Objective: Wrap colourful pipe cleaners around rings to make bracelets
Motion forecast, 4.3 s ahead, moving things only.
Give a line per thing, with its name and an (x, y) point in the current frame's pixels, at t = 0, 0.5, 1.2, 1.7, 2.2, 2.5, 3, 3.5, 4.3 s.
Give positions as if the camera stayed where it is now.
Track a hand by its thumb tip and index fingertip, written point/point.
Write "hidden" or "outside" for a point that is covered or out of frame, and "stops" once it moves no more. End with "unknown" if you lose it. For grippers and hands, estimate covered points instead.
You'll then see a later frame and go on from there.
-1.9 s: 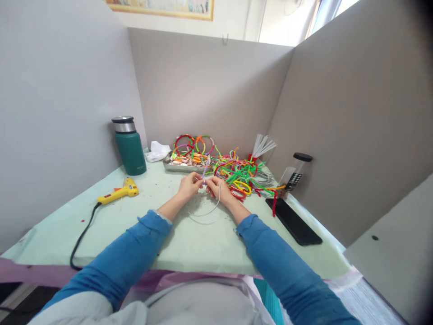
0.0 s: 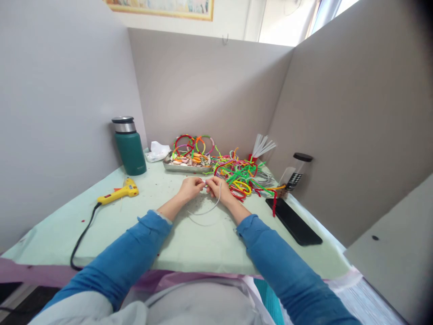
light purple pipe cleaner: (204, 181) (204, 182) (205, 183) (205, 182) (205, 180) (205, 179) (206, 180) (208, 187) (199, 189)

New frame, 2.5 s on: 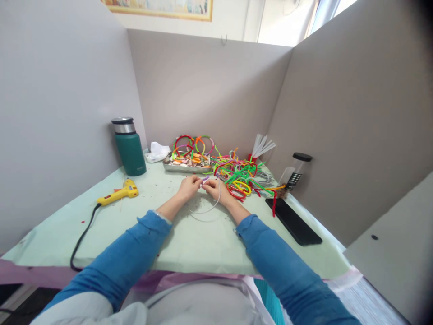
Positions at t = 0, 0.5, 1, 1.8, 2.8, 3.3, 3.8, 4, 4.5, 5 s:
light purple pipe cleaner: (205, 180) (206, 180) (208, 187) (199, 189) (199, 182) (197, 178) (195, 178) (194, 178) (197, 177) (199, 178)
right hand: (203, 186)/(204, 190) (205, 185)/(206, 190) (204, 183)/(205, 190) (204, 183)/(202, 187) (206, 181)/(206, 182) (205, 181)/(206, 185) stops

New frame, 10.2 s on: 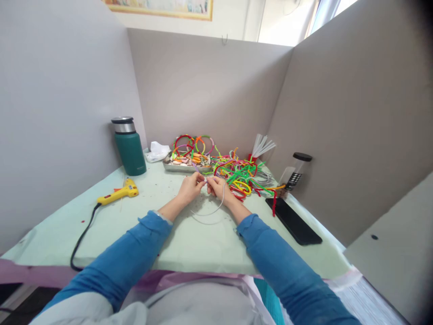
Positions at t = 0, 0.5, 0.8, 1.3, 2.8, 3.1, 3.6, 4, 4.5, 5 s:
light purple pipe cleaner: (200, 173) (200, 174) (200, 177) (205, 183) stops

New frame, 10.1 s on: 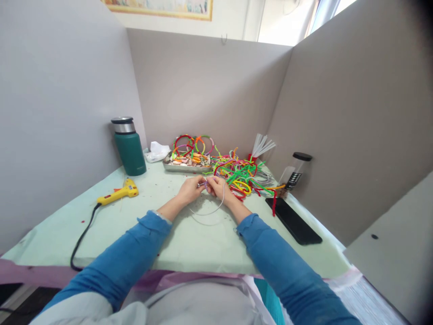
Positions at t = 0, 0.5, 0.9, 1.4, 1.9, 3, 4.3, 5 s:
light purple pipe cleaner: (206, 184) (211, 185) (207, 180) (205, 180) (202, 178) (204, 174) (199, 176) (202, 174)

